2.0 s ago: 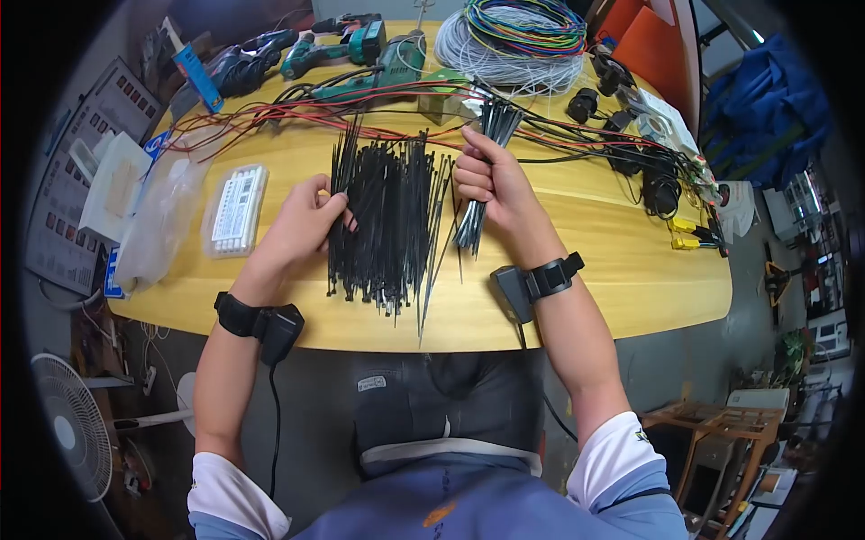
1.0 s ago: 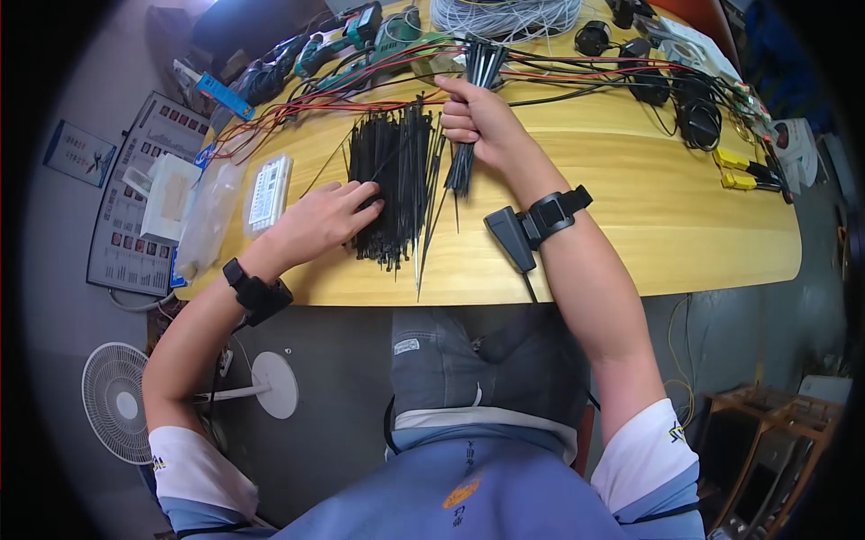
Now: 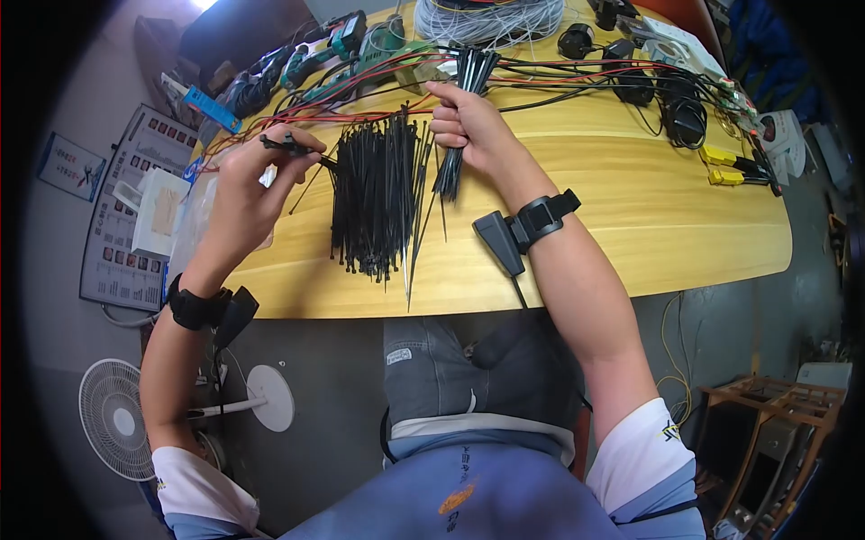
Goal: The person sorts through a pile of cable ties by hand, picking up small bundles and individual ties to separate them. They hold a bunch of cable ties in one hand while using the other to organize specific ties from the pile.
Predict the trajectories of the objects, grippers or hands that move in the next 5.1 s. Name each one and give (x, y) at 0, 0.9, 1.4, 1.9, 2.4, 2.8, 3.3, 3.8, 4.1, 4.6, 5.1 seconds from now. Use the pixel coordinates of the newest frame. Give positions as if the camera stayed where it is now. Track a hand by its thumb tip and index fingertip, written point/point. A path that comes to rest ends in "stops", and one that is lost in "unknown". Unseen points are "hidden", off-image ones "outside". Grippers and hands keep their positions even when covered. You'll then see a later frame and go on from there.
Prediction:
large bundle of black cable ties: (459, 126) (443, 118) (432, 127) (441, 120) (434, 124) (439, 124) (452, 114) stops
small bunch of black cable ties: (305, 153) (393, 158) (379, 166) (388, 154) (380, 145) (382, 147) (388, 145) stops
left hand: (306, 161)/(310, 153) (383, 110)/(402, 121) (379, 120)/(398, 136) (391, 127)/(403, 141) (381, 121)/(398, 134) (385, 123)/(400, 137) (391, 126)/(417, 133) (391, 127)/(413, 137) (395, 128)/(417, 138) (396, 130)/(420, 138) (390, 125)/(412, 138)
right hand: (428, 87)/(457, 102) (404, 89)/(400, 105) (400, 97)/(398, 112) (408, 95)/(410, 103) (401, 106)/(406, 118) (401, 113)/(406, 123) (416, 92)/(434, 106) (415, 95)/(423, 101) (413, 99)/(426, 107) (415, 101)/(426, 110) (408, 104)/(417, 113)

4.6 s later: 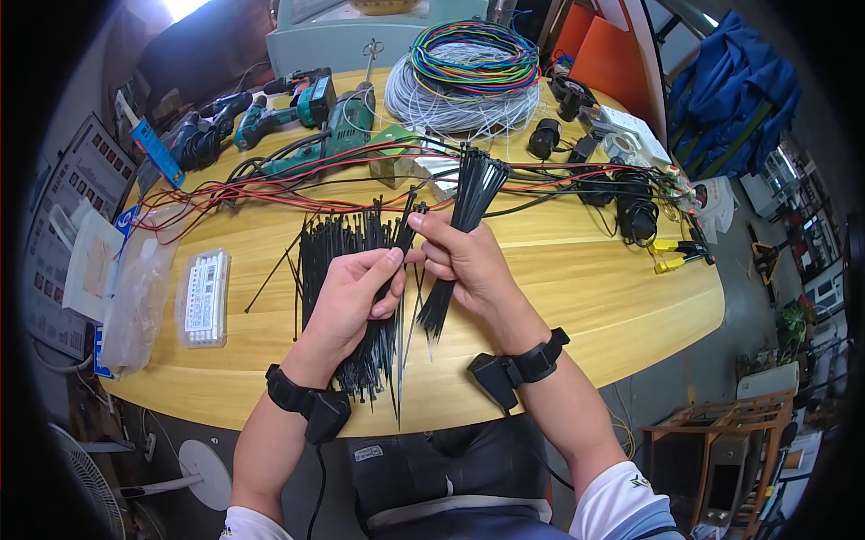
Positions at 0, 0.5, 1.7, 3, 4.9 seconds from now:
small bunch of black cable ties: (388, 270) (388, 272) (384, 281) (397, 263) (404, 258)
right hand: (417, 219)/(428, 231) (411, 223)/(420, 236) (403, 236)/(416, 253) (420, 215)/(440, 239) (432, 206)/(420, 215)

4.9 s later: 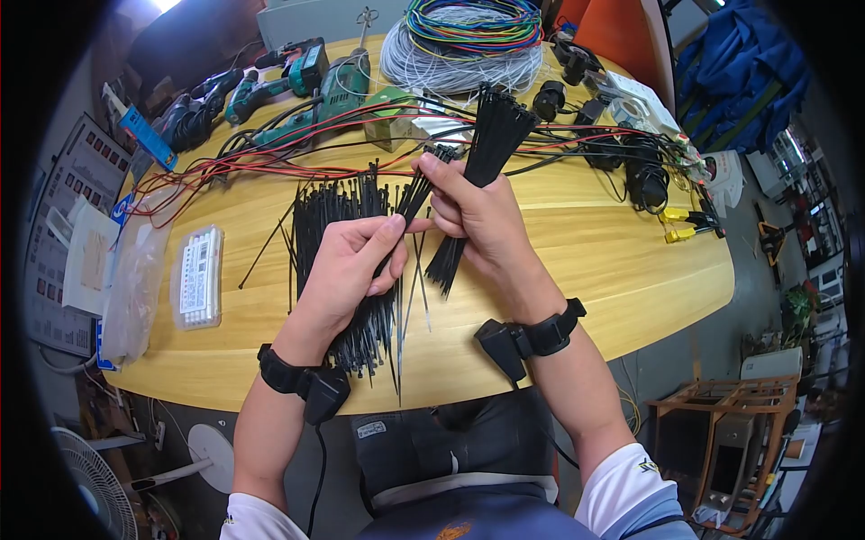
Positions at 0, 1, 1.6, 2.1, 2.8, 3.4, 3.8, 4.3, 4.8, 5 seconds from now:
large bundle of black cable ties: (472, 190) (453, 200) (451, 208) (429, 216) (436, 212) (482, 196) (475, 203) stops
small bunch of black cable ties: (400, 220) (393, 238) (398, 197) (409, 208) (423, 219) hidden hidden hidden hidden hidden
small bunch of black cable ties: hidden hidden hidden hidden hidden hidden hidden (338, 251) (343, 208) (357, 199)
left hand: (397, 215)/(426, 225) (399, 219)/(424, 253) (388, 211)/(392, 253) (399, 219)/(401, 265) (424, 241)/(422, 288) (426, 237)/(420, 280) (386, 225)/(354, 248) (361, 224)/(342, 237) (349, 192)/(345, 208) (364, 190)/(362, 200)
right hand: (428, 162)/(416, 173) (405, 182)/(406, 206) (426, 158)/(413, 184) (395, 180)/(389, 220) (422, 161)/(423, 209) (489, 135)/(479, 176) (472, 142)/(486, 191) (481, 141)/(484, 191) (465, 145)/(470, 190) (461, 148)/(460, 184)

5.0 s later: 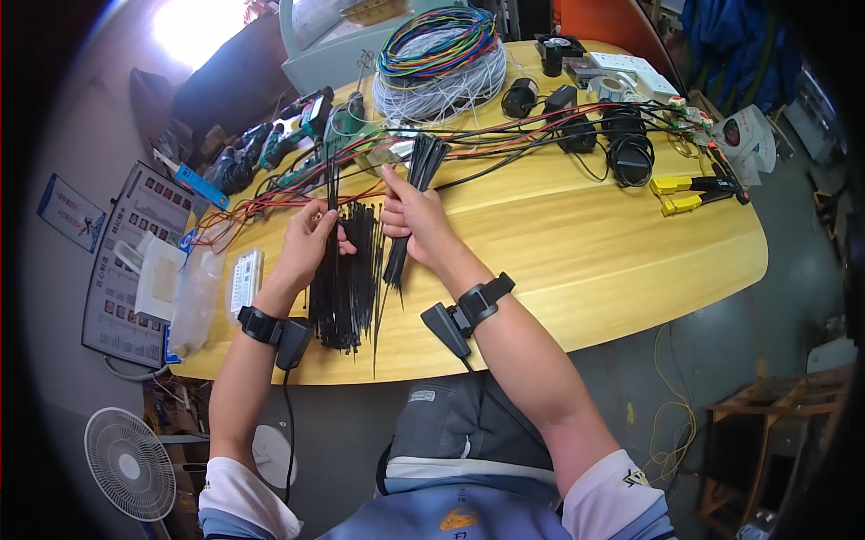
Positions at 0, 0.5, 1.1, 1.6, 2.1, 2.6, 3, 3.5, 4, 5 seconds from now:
large bundle of black cable ties: (411, 209) (414, 202) (415, 201) (421, 194) (411, 198) (406, 198) (409, 196) (410, 196) (398, 206) (398, 209)
small bunch of black cable ties: (333, 219) (357, 211) (358, 222) (364, 221) (356, 220) (355, 218) (356, 218) (356, 222) (351, 229) (353, 235)
left hand: (336, 211)/(337, 219) (354, 211)/(369, 216) (350, 223)/(374, 225) (356, 225)/(377, 230) (351, 220)/(366, 229) (353, 221)/(366, 229) (351, 222)/(366, 230) (353, 222)/(367, 232) (350, 220)/(363, 228) (351, 220)/(368, 221)
right hand: (387, 168)/(396, 195) (386, 168)/(384, 179) (386, 174)/(389, 183) (392, 166)/(396, 178) (382, 176)/(387, 185) (371, 183)/(377, 191) (375, 177)/(381, 185) (376, 178)/(382, 189) (366, 191)/(377, 201) (365, 196)/(381, 204)

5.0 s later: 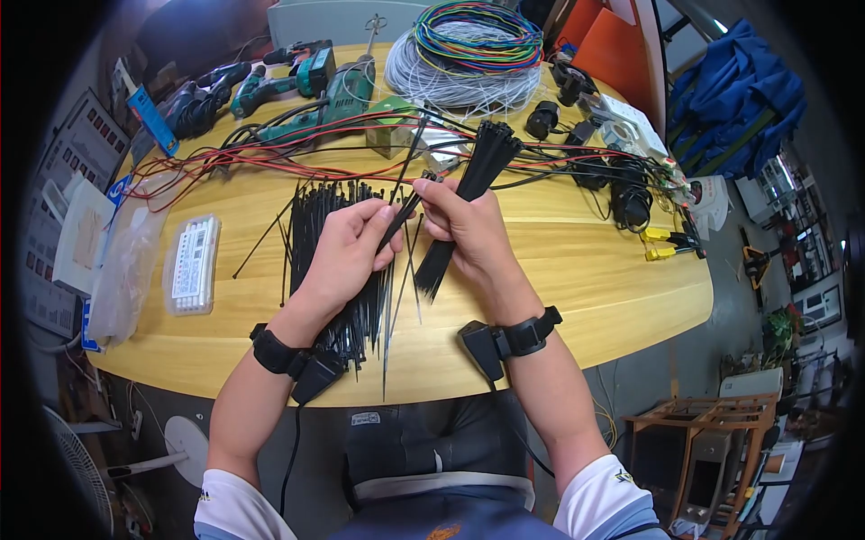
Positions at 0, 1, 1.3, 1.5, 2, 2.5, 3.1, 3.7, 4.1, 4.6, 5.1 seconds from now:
large bundle of black cable ties: (462, 212) (449, 217) (458, 213) (450, 218) (443, 220) (459, 213) (514, 197) (511, 199) (505, 199) stops
small bunch of black cable ties: (391, 229) (380, 236) (386, 233) (380, 241) (378, 236) (391, 227) (435, 189) stops
left hand: (393, 210)/(409, 215) (381, 205)/(388, 201) (390, 205)/(392, 198) (382, 202)/(382, 200) (386, 205)/(384, 206) (389, 205)/(389, 210) (400, 213)/(397, 217) stops
right hand: (422, 185)/(441, 200) (404, 196)/(417, 209) (419, 184)/(431, 199) (407, 195)/(419, 208) (400, 197)/(403, 215) (418, 184)/(426, 200) (493, 148)/(492, 164) (489, 151)/(494, 168) (480, 152)/(489, 172) (484, 151)/(481, 167) (497, 145)/(483, 165)

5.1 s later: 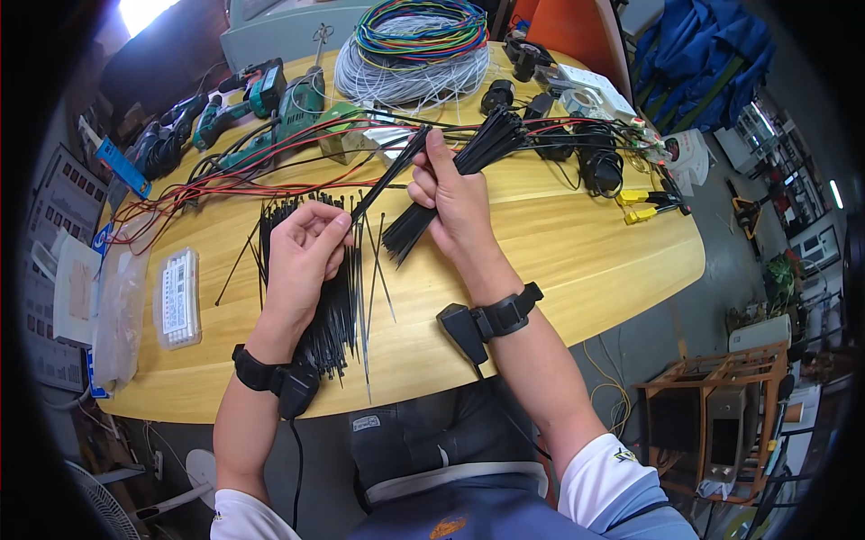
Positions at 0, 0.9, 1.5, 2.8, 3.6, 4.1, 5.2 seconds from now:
large bundle of black cable ties: (450, 185) (465, 181) (430, 193) (421, 199) (419, 205) (440, 199) (443, 196)
small bunch of black cable ties: (378, 186) (402, 182) (403, 168) (414, 195) hidden hidden hidden
left hand: (345, 216)/(347, 219) (365, 237)/(368, 238) (362, 229)/(374, 236) (384, 247)/(394, 251) (386, 254)/(382, 274) (355, 219)/(364, 236) (223, 281)/(216, 280)
right hand: (434, 132)/(425, 154) (447, 131)/(435, 140) (407, 148)/(385, 163) (410, 146)/(411, 193) (407, 149)/(424, 201) (449, 136)/(457, 187) (447, 136)/(448, 174)

